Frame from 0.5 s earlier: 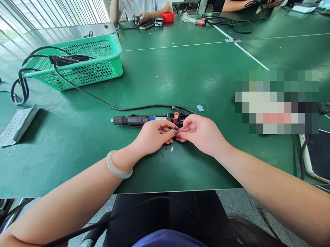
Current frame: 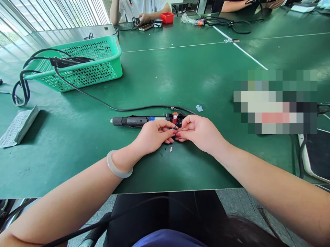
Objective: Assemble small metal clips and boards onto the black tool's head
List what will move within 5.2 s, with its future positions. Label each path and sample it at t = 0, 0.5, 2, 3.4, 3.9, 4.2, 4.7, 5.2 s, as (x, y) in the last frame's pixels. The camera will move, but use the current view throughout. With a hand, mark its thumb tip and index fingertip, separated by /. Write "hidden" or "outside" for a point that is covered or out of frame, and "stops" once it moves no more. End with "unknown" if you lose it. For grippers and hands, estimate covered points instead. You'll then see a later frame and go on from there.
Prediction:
right hand: (172, 135)/(183, 129) (176, 135)/(183, 128) (174, 131)/(178, 131) (176, 130)/(174, 131) stops

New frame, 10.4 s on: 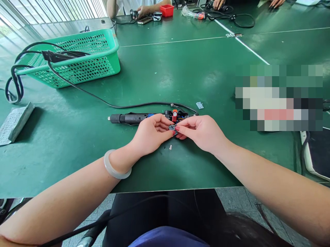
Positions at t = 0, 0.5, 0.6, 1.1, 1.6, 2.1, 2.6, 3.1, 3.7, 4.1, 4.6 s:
tiny copper-coloured metal clip: (171, 147) (171, 147) (171, 147) (171, 147) (171, 147) (170, 148) (174, 130) (175, 130) (171, 139) (172, 138) hidden
left hand: (177, 133)/(172, 126) (177, 133)/(172, 127) (176, 133)/(172, 126) (174, 128)/(171, 127) (173, 132)/(172, 128) (170, 130)/(170, 128) (171, 131)/(172, 129) (173, 130)/(172, 129) (171, 128)/(170, 127) stops
right hand: (174, 128)/(174, 131) (174, 128)/(174, 130) (175, 127)/(174, 130) (176, 131)/(172, 128) (177, 128)/(177, 126) (173, 145)/(172, 148) (179, 130)/(177, 131) (179, 131)/(177, 132) (175, 139)/(174, 141) (175, 139)/(176, 139) (180, 134)/(179, 137)

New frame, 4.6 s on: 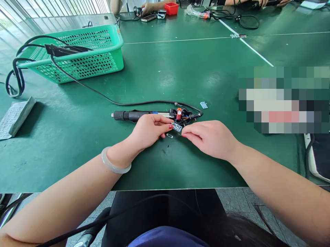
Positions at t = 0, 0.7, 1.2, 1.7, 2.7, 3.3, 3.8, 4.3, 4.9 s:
small wired circuit board: (177, 127) (176, 132) (176, 133) (175, 134) (176, 131) (178, 123) (176, 119) stops
left hand: (173, 127)/(174, 124) (172, 130)/(178, 127) (172, 130)/(178, 129) (172, 131)/(178, 130) (173, 128)/(177, 127) (176, 124)/(177, 122) (173, 119)/(173, 118) (173, 120)/(172, 118) (175, 120)/(174, 121)
right hand: (185, 133)/(183, 135) (185, 128)/(180, 134) (185, 128)/(181, 132) (182, 131)/(178, 135) (178, 139)/(185, 132) (182, 126)/(180, 124) (176, 129)/(175, 129) (179, 131)/(177, 134) (182, 123)/(177, 124)

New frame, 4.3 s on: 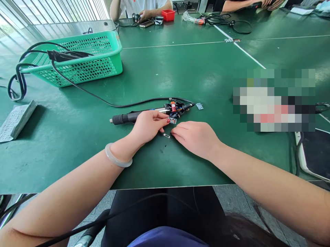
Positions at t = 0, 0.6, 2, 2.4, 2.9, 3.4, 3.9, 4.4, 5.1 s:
small wired circuit board: (173, 121) (173, 121) (175, 134) stops
left hand: (170, 121)/(169, 119) (171, 121)/(171, 122) (165, 134)/(166, 133) (164, 132)/(164, 134) (163, 131)/(165, 132) (163, 132)/(163, 135) (166, 130)/(165, 132) (170, 131)/(168, 133) (171, 132)/(170, 130)
right hand: (175, 132)/(174, 134) (178, 124)/(173, 125) (182, 136)/(180, 136) (180, 136)/(180, 135) stops

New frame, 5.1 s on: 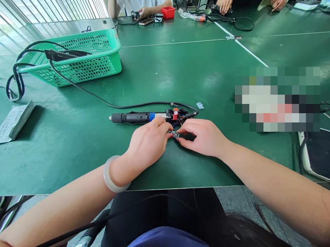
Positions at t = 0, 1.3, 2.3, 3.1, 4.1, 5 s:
left hand: (170, 133)/(170, 131) (173, 138)/(175, 137) (173, 134)/(170, 130) stops
right hand: (179, 137)/(180, 136) (179, 138)/(179, 137) (179, 133)/(176, 129) (180, 132)/(177, 131) (180, 130)/(177, 131) (182, 129)/(178, 130)

